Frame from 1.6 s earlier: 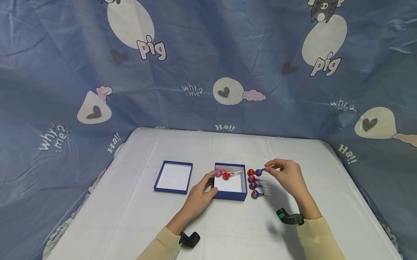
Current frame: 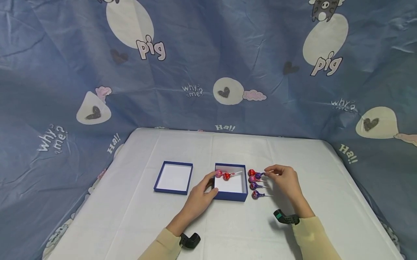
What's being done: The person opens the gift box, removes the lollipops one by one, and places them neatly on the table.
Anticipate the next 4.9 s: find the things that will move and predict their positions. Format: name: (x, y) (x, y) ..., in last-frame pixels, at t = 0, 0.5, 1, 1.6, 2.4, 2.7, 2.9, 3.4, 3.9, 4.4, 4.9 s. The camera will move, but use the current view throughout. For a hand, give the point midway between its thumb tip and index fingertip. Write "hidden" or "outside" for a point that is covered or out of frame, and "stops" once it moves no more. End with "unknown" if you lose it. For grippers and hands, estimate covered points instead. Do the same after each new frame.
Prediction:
right hand: (261, 172) (263, 175) (262, 177) (262, 171) (247, 168) (241, 170) (238, 171) (231, 175) (228, 176) (229, 178) (230, 179)

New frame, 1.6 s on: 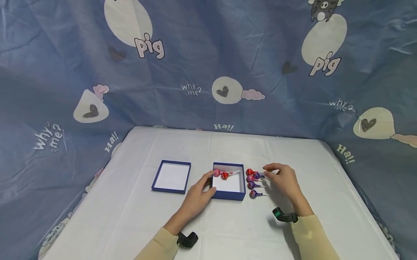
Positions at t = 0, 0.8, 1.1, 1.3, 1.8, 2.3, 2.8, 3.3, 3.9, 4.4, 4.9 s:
right hand: (260, 170) (246, 168) (239, 170) (237, 170) (229, 174) (226, 175) (227, 177) (228, 178) (229, 180) (228, 174) (228, 174)

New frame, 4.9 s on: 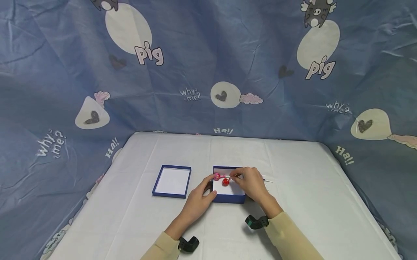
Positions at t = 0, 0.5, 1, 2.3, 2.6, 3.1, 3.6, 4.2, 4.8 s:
red lollipop: (225, 182) (226, 179) (230, 177) (254, 178) (256, 179) (259, 180) (258, 182) (257, 185) (259, 186)
right hand: (227, 177) (228, 174) (233, 174) (259, 175) (261, 177) (265, 178) (263, 180) (263, 182) (265, 186)

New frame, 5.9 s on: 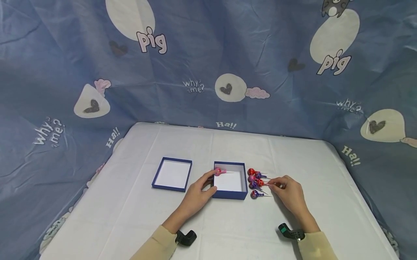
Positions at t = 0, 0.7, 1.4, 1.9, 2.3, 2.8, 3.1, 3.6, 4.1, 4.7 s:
pink lollipop: (218, 172) (218, 172) (218, 172) (218, 172) (218, 172) (218, 172) (218, 172) (218, 172) (218, 175) (219, 181)
right hand: (266, 185) (271, 181) (265, 175) (253, 172) (241, 170) (231, 170) (225, 168) (216, 171) (215, 174) (218, 181)

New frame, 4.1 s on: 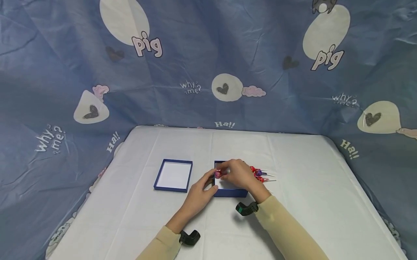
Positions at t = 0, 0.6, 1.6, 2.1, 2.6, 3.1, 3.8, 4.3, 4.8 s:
pink lollipop: (218, 174) (219, 180) (220, 176) (226, 172) (233, 170) (245, 170) (257, 178) (259, 183) (261, 186)
right hand: (215, 173) (218, 180) (220, 175) (225, 172) (234, 171) (244, 172) (257, 179) (260, 184) (261, 186)

